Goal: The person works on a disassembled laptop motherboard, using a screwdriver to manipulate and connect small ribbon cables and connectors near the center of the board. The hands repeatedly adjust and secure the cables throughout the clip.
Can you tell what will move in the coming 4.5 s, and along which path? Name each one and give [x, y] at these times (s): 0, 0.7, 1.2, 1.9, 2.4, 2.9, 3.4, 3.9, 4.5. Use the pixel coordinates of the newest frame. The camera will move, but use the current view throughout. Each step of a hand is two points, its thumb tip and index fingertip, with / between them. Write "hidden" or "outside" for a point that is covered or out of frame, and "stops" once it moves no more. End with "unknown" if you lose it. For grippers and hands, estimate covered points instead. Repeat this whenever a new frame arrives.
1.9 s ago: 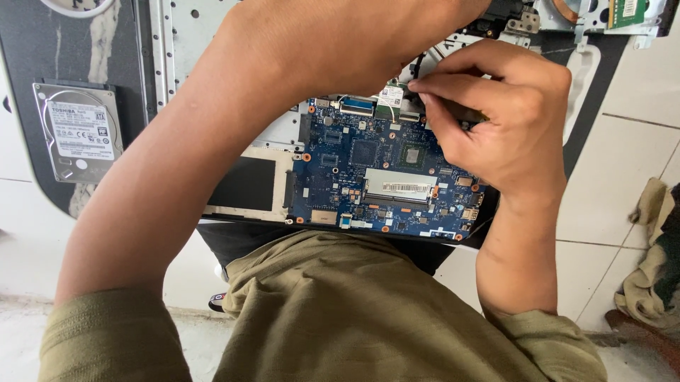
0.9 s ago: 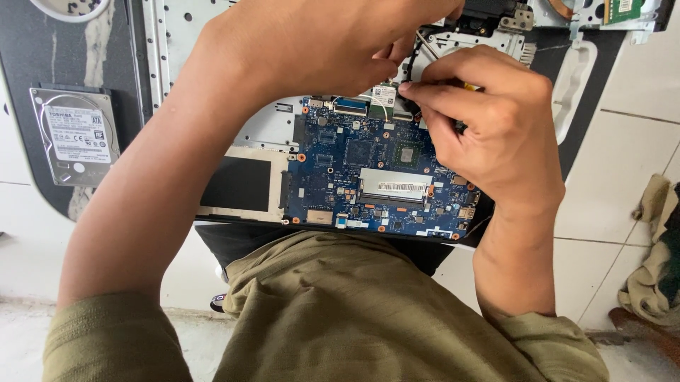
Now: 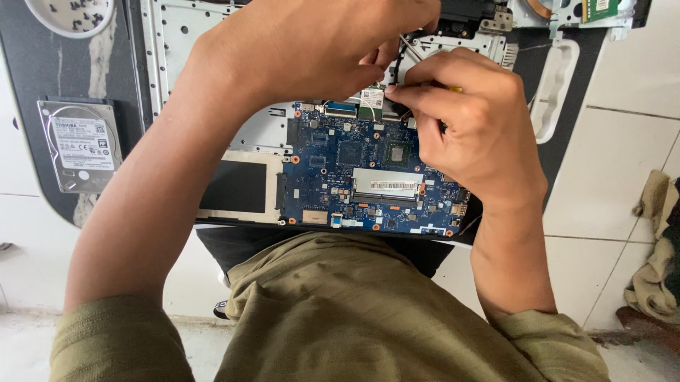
left hand: [366, 24]/[381, 31] [362, 45]/[383, 54] [359, 49]/[384, 59] [363, 103]/[360, 98] [361, 99]/[360, 105] [363, 77]/[351, 92] [359, 78]/[353, 95] [360, 81]/[349, 98] [347, 81]/[324, 105]
right hand: [415, 83]/[389, 94] [418, 86]/[386, 92] [415, 83]/[386, 92] [427, 59]/[418, 57] [426, 60]/[415, 61] [399, 85]/[389, 86] [389, 91]/[380, 96] stops

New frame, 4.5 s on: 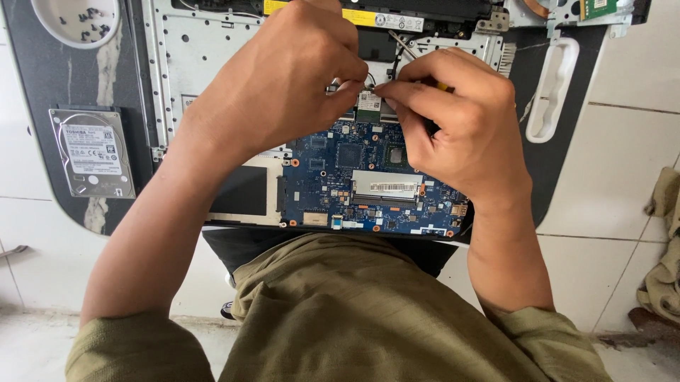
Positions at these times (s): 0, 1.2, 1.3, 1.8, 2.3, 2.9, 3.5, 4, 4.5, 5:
left hand: [347, 76]/[325, 100] [343, 79]/[322, 104] [343, 79]/[321, 104] [349, 77]/[326, 104] [358, 82]/[345, 98] [356, 83]/[350, 94] [356, 83]/[342, 101] stops
right hand: [386, 86]/[378, 92] [400, 82]/[379, 88] [396, 82]/[379, 87] [420, 81]/[380, 89] [415, 77]/[382, 90] [424, 81]/[385, 85] [412, 79]/[382, 89] stops

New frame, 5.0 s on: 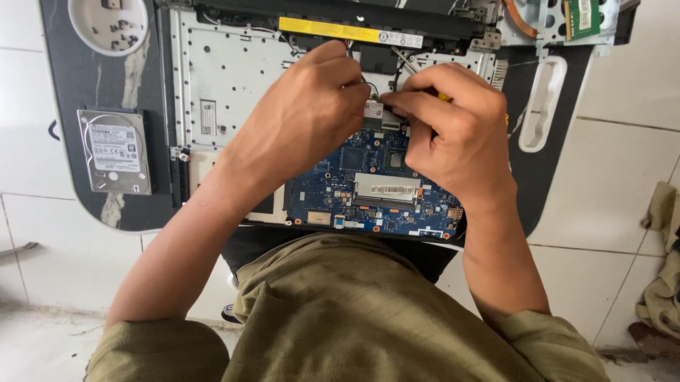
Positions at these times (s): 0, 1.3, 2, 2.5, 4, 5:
left hand: [358, 96]/[346, 115] [361, 96]/[352, 110] [365, 90]/[349, 111] [369, 89]/[354, 106] [363, 105]/[365, 104] [360, 112]/[367, 101]
right hand: [417, 93]/[384, 99] [414, 96]/[385, 101] [405, 95]/[386, 106] [408, 95]/[388, 105] [407, 91]/[389, 104] [419, 82]/[393, 88]

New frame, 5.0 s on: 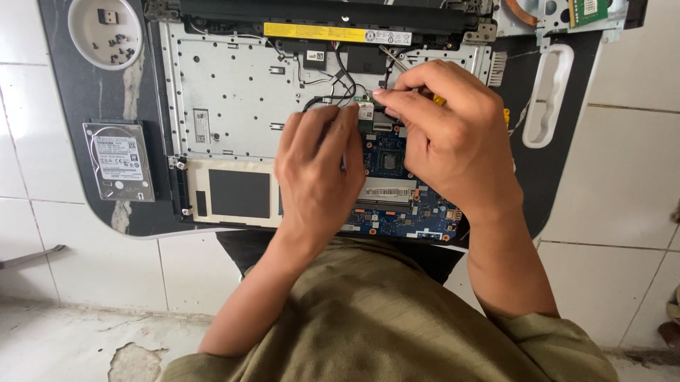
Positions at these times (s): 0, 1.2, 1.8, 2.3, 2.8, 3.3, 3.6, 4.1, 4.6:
left hand: [349, 118]/[355, 107] [344, 119]/[354, 101] [337, 127]/[350, 105] [347, 119]/[351, 104] [348, 112]/[352, 106] [345, 115]/[352, 108] [344, 122]/[362, 115] [339, 124]/[353, 120] [349, 121]/[354, 121]
right hand: [408, 84]/[381, 93] [398, 91]/[377, 101] [404, 89]/[377, 97] [397, 90]/[370, 96] [398, 86]/[370, 96] [387, 82]/[370, 92] [394, 78]/[371, 96] [402, 77]/[381, 102] [382, 82]/[368, 95]

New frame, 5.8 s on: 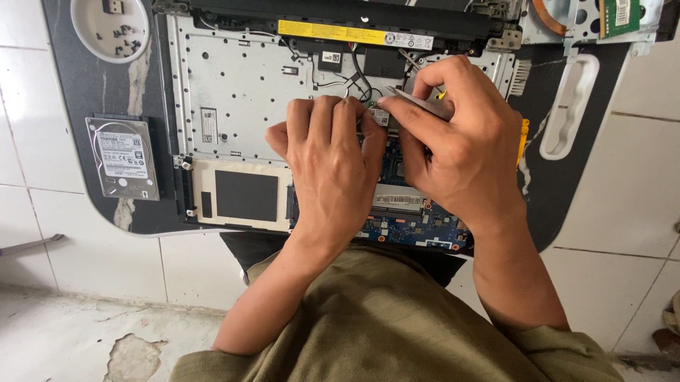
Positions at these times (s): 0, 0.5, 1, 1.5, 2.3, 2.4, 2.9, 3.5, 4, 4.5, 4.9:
right hand: [403, 94]/[386, 98] [443, 93]/[441, 29] [402, 107]/[398, 106] stops

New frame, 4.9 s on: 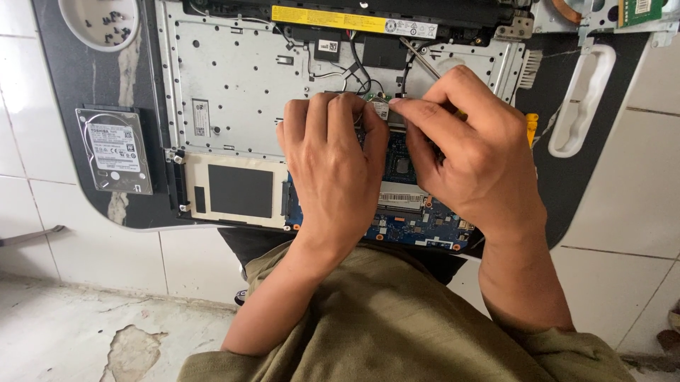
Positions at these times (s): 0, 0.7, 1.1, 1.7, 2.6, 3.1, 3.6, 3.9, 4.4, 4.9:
left hand: [367, 104]/[360, 112] [365, 103]/[363, 113] [346, 92]/[354, 104] [345, 94]/[354, 104] [344, 100]/[355, 106] [344, 101]/[356, 105] [347, 99]/[356, 106] [351, 99]/[357, 105] [346, 103]/[368, 100] [390, 132]/[368, 102]
right hand: [407, 100]/[396, 99] [406, 101]/[397, 95] [408, 99]/[403, 101] [402, 102]/[400, 103] [401, 104]/[399, 106] [402, 103]/[399, 106] [402, 107]/[396, 108] [403, 108]/[396, 112] [401, 110]/[402, 114] [406, 110]/[406, 114]

